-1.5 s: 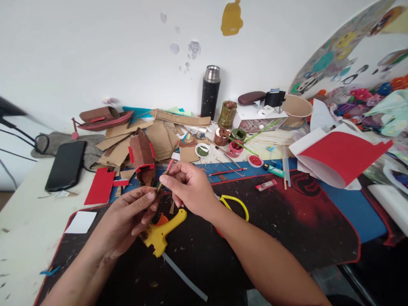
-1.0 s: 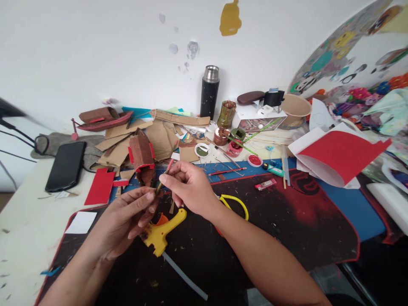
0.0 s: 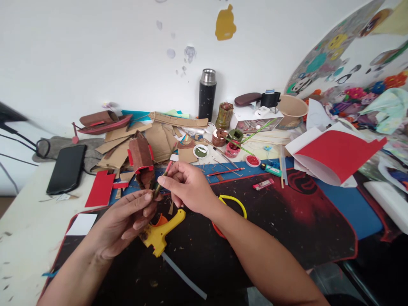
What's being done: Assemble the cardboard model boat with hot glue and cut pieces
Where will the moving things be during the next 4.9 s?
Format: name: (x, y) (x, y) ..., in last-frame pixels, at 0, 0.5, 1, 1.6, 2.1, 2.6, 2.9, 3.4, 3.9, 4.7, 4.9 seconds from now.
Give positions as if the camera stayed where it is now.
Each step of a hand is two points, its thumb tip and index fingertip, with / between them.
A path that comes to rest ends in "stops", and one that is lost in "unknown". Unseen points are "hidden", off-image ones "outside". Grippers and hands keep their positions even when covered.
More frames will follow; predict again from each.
thin stick oar with cardboard blade: (163, 178) (163, 178) (162, 176) (164, 175) (163, 178) (163, 179) (163, 179) (162, 178) (163, 178) (172, 182) (171, 182)
left hand: (156, 193)/(152, 202) (155, 195)/(152, 204) (153, 196)/(147, 208) (156, 196)/(149, 189) (152, 194)/(148, 183) (149, 193)/(150, 187) (148, 193)/(150, 187) (147, 192)/(149, 186) (145, 192)/(147, 186) (147, 194)/(153, 190) (150, 197)/(155, 194)
right hand: (152, 179)/(168, 181) (151, 178)/(168, 180) (150, 180)/(165, 179) (157, 178)/(164, 176) (162, 172)/(171, 176) (162, 174)/(169, 178) (162, 175)/(168, 179) (163, 173)/(167, 173) (168, 174)/(173, 177) (179, 177)/(183, 182) (179, 174)/(181, 179)

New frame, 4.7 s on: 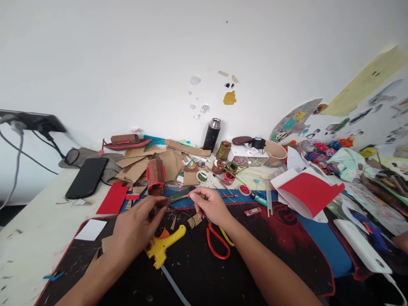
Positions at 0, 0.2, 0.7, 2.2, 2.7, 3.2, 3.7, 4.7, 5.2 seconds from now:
thin stick oar with cardboard blade: (182, 197) (181, 198) (179, 199) (178, 203) (177, 212) (190, 202) (200, 193) (205, 193) (204, 195)
left hand: (164, 204)/(166, 202) (165, 207)/(166, 206) (166, 210)/(166, 209) (171, 218)/(171, 214) (172, 228)/(172, 226) (153, 212)/(143, 226) (167, 204)/(158, 216) (184, 169)/(180, 168) (186, 168)/(179, 169)
right hand: (189, 193)/(189, 199) (189, 191)/(187, 197) (187, 189)/(184, 196) (184, 188)/(183, 196) (176, 196)/(177, 202) (189, 189)/(191, 195) (200, 183)/(200, 190) (205, 184)/(205, 189) (204, 185)/(204, 188)

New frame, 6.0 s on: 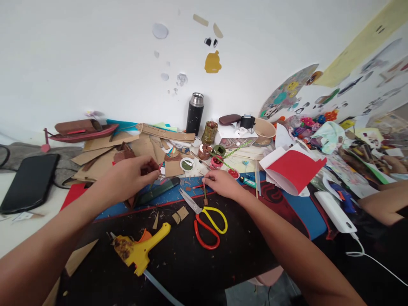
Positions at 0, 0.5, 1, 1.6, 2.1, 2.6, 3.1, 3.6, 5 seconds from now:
thin painted stick: (156, 168) (139, 192) (123, 207) hidden hidden hidden hidden hidden (164, 198)
small brown cardboard piece: hidden hidden hidden hidden hidden hidden hidden (181, 190) (159, 224)
left hand: (161, 171)/(155, 173) (144, 185)/(141, 178) (119, 202)/(114, 200) (170, 190)/(170, 191) (184, 187)/(182, 183) (187, 187)/(187, 186) (189, 186)/(187, 187) (182, 194)/(180, 193) (155, 228)/(159, 226)
right hand: (203, 180)/(205, 185) (193, 182)/(192, 187) (155, 242)/(155, 230) (191, 209)/(190, 214) (211, 191)/(207, 197) (209, 193)/(205, 200) (210, 193)/(206, 198) (214, 189)/(211, 195) (161, 222)/(165, 221)

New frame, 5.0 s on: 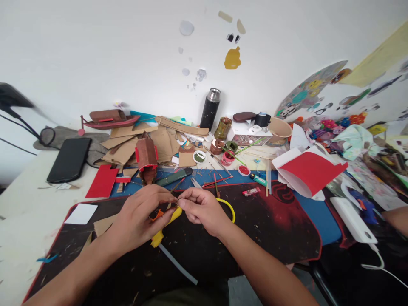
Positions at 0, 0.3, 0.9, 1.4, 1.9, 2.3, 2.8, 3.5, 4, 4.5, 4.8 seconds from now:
yellow hot glue gun: (159, 233) (159, 233) (159, 233) (159, 233) (159, 233) (159, 233) (159, 233) (154, 228) (152, 229) (144, 228) (161, 197)
small brown cardboard piece: (175, 203) (175, 203) (173, 204) (166, 205) (146, 190) (147, 190) (156, 194) (136, 190) (136, 191) (115, 185) (91, 177)
left hand: (172, 206)/(175, 204) (169, 209)/(172, 203) (168, 207)/(169, 204) (160, 208)/(159, 206) (145, 188)/(144, 198) (147, 188)/(144, 200) (152, 198)/(146, 196) (135, 194)/(129, 194) (133, 195)/(128, 196) (111, 190)/(105, 189) (89, 181)/(81, 182)
right hand: (177, 201)/(180, 203) (178, 201)/(182, 204) (173, 202)/(180, 205) (177, 197)/(181, 202) (178, 198)/(181, 205) (175, 201)/(179, 208) (177, 202)/(181, 209) (168, 225)/(167, 216) (160, 232)/(156, 220) (154, 235)/(150, 223) (167, 204)/(166, 203)

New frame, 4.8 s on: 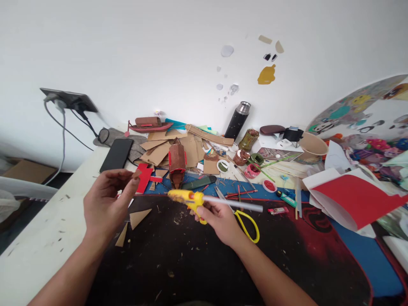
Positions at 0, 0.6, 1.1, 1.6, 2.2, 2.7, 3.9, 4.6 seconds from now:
yellow hot glue gun: (190, 201) (212, 186) (214, 183) (209, 185) (207, 187) (207, 187) (211, 189) (202, 191)
small brown cardboard piece: (138, 173) (170, 180) (179, 187) (177, 189) (178, 187) (177, 187) (170, 178) (173, 185)
left hand: (137, 177)/(130, 177) (167, 183)/(165, 182) (174, 190)/(172, 189) (172, 191)/(172, 191) (174, 191)/(173, 189) (174, 190)/(173, 188) (171, 181)/(164, 182) (173, 183)/(162, 196)
right hand: (195, 208)/(193, 207) (210, 187)/(206, 203) (210, 185)/(203, 200) (213, 184)/(211, 213) (208, 187)/(211, 217) (208, 187)/(210, 215) (206, 191)/(205, 219) (198, 194)/(202, 221)

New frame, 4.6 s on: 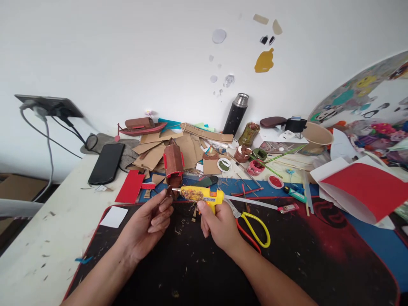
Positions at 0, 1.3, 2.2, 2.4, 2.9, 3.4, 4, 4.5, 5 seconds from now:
left hand: (170, 189)/(159, 205) (169, 193)/(164, 205) (170, 194)/(166, 202) (170, 193)/(167, 200) (171, 192)/(162, 206) (173, 192)/(162, 208) (175, 193)/(166, 207) (174, 194)/(167, 204) (175, 194)/(168, 204)

